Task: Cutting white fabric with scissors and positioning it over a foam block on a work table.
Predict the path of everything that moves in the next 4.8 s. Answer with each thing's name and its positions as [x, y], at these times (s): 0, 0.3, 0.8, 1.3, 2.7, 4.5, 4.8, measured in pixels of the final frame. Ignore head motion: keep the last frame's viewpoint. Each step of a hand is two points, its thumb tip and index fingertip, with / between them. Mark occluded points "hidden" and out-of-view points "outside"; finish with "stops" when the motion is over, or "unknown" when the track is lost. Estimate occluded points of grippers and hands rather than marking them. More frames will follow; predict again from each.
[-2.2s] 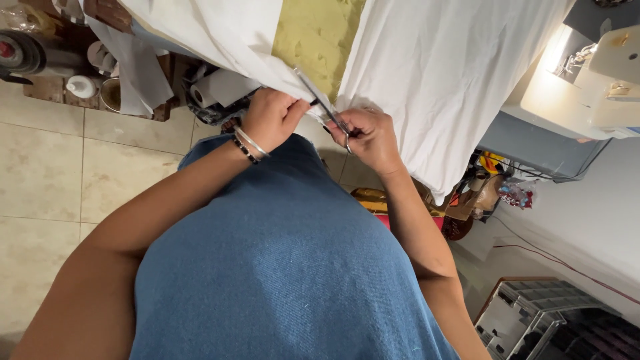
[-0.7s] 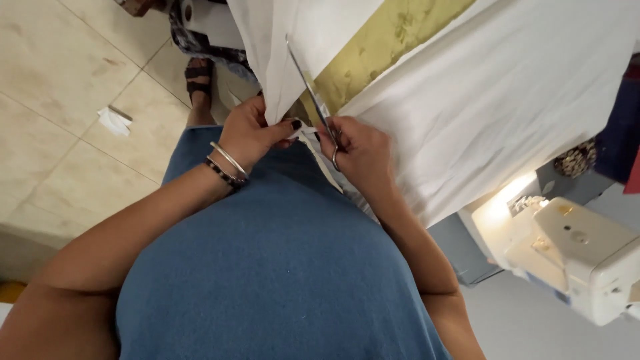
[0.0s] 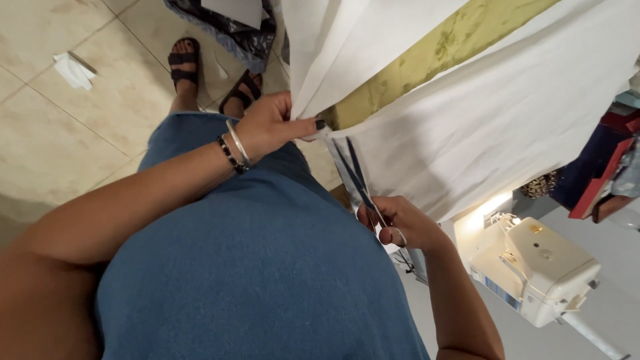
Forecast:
metal scissors: [364, 193] [351, 195] [346, 170] [359, 169] [341, 154] [446, 90] [449, 94]
white fabric piece: [350, 45] [351, 50] [364, 42] [369, 32] [387, 2] hidden outside
right hand: [378, 239]/[363, 226] [350, 239]/[347, 229] [344, 215]/[350, 205] [358, 207]/[374, 200] [339, 188]/[355, 184] [405, 124]/[398, 116] [400, 126]/[399, 120]

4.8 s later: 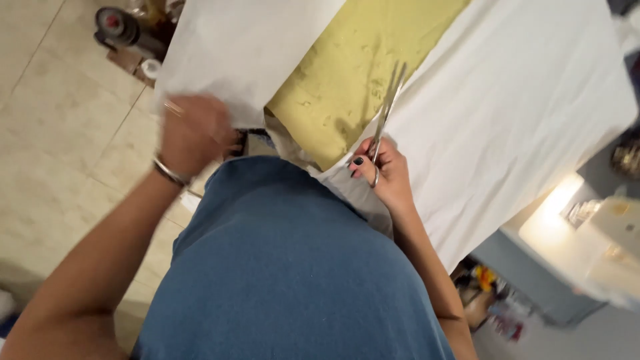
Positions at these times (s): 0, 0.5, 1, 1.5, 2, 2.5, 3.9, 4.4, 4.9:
metal scissors: [383, 122] [279, 151] [268, 198] [254, 181] [256, 180] [254, 181] [279, 124] [251, 199] [251, 179]
white fabric piece: [240, 55] [236, 42] [237, 36] [230, 44] [229, 45] [227, 49] [217, 48] stops
left hand: [221, 110]/[217, 108] [251, 116]/[250, 118] [247, 120]/[249, 121] [246, 122]/[250, 122] [246, 121]/[251, 123] [239, 126]/[250, 129] [240, 121]/[238, 119] [238, 121]/[234, 121] [235, 121]/[233, 122]
right hand: [353, 158]/[357, 154] [257, 146]/[284, 142] [237, 214]/[251, 208] [228, 211]/[237, 209] [230, 210]/[239, 206] [230, 209]/[239, 214] [258, 137]/[262, 140] [232, 223]/[238, 225] [231, 209]/[237, 214]

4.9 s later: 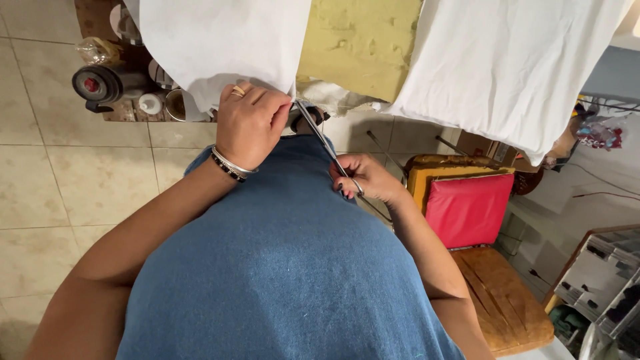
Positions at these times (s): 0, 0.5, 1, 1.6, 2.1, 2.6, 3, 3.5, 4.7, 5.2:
metal scissors: [327, 147] [327, 148] [307, 75] [321, 76] [334, 146] [314, 138] [313, 137] [312, 138] [299, 68] [310, 60]
white fabric piece: [225, 43] [223, 44] [214, 35] [213, 29] [209, 31] [213, 38] [211, 38] [210, 39] [190, 13] [188, 26]
left hand: [285, 102]/[285, 104] [282, 101]/[282, 105] [263, 90]/[261, 94] [270, 85]/[270, 84] [265, 86]/[260, 95] [265, 84]/[258, 99] [265, 82]/[257, 99] [263, 83]/[258, 95] [226, 88]/[220, 94] [257, 87]/[252, 94]
right hand: [331, 185]/[334, 185] [327, 183]/[332, 183] [303, 100]/[314, 101] [311, 106]/[316, 106] [328, 186]/[336, 176] [318, 179]/[319, 174] [317, 176]/[318, 173] [313, 177]/[317, 174] [297, 102]/[305, 102] [304, 98]/[310, 97]

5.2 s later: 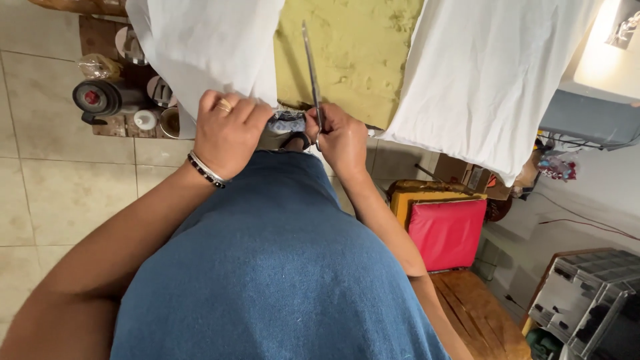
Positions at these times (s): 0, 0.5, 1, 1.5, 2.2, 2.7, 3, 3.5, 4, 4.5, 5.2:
metal scissors: [314, 86] [309, 162] [307, 154] [306, 154] [311, 87] [312, 100] [329, 132] [288, 162] [292, 159] [292, 106] [288, 105]
white fabric piece: [210, 50] [211, 59] [210, 64] [211, 64] [203, 51] [197, 54] [199, 64] [200, 71] [202, 71] [199, 63] [195, 46]
left hand: [268, 106]/[262, 112] [268, 111]/[267, 113] [264, 116]/[266, 114] [264, 118]/[267, 114] [222, 105]/[223, 106] [255, 107]/[250, 109] [251, 112]/[247, 118] [243, 120]/[251, 116] [241, 119]/[249, 117] [244, 116]/[247, 114] [243, 106]/[235, 98]
right hand: [307, 118]/[312, 117] [318, 198]/[324, 197] [311, 191]/[317, 191] [308, 188]/[313, 188] [305, 114]/[315, 116] [306, 129]/[311, 129] [313, 175]/[319, 165] [297, 196]/[306, 197] [298, 188]/[308, 191] [284, 146]/[292, 122] [288, 131]/[294, 132]

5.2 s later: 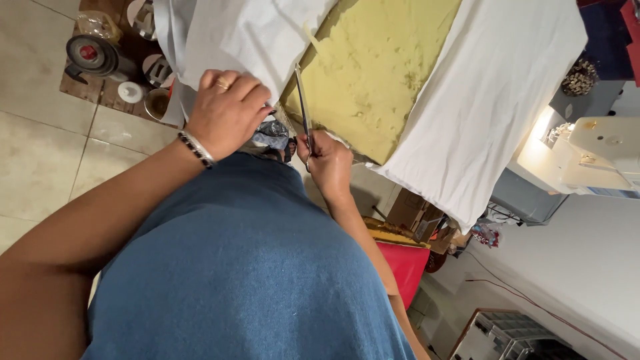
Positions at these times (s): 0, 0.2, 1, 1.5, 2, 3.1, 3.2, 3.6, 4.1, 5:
metal scissors: [305, 118] [306, 118] [307, 107] [283, 170] [277, 163] [276, 167] [276, 167] [276, 166] [275, 163] [280, 158]
white fabric piece: [245, 42] [248, 36] [260, 31] [240, 31] [237, 38] stops
left hand: [268, 107]/[264, 97] [274, 105]/[272, 97] [265, 106]/[261, 105] [257, 105]/[260, 102] stops
right hand: [298, 141]/[303, 143] [299, 140]/[304, 144] [302, 133]/[309, 140] [276, 207]/[281, 212] [269, 194]/[274, 205] [272, 202]/[271, 202] [272, 201]/[270, 201] [269, 201]/[270, 202] [270, 197]/[276, 205] [264, 186]/[275, 186]

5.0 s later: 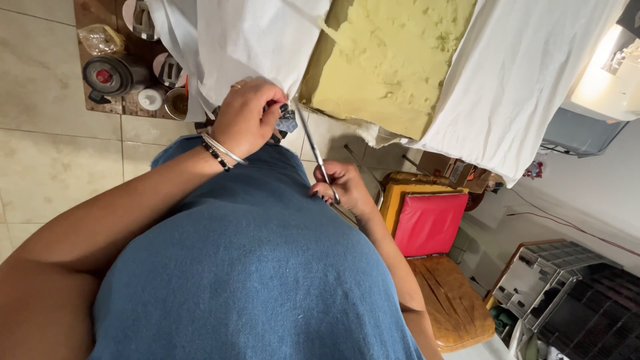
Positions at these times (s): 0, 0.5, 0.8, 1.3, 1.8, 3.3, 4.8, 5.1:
metal scissors: [317, 155] [306, 81] [307, 84] [309, 85] [305, 166] [303, 78] [293, 158] [292, 156]
white fabric piece: [250, 42] [248, 43] [245, 43] [251, 43] [254, 39] [240, 31] [242, 36] [240, 37]
left hand: [281, 105]/[283, 101] [274, 97]/[275, 97] [258, 93]/[261, 98] [264, 101]/[284, 98] [273, 99]/[282, 98] [260, 77]/[265, 80] [268, 93]/[275, 96] [268, 92]/[276, 95]
right hand: [308, 187]/[317, 183] [299, 108]/[305, 112] [307, 112]/[306, 116] [311, 112]/[316, 117] [304, 202]/[307, 203] [302, 106]/[310, 119] [286, 193]/[288, 192] [284, 190]/[287, 187]

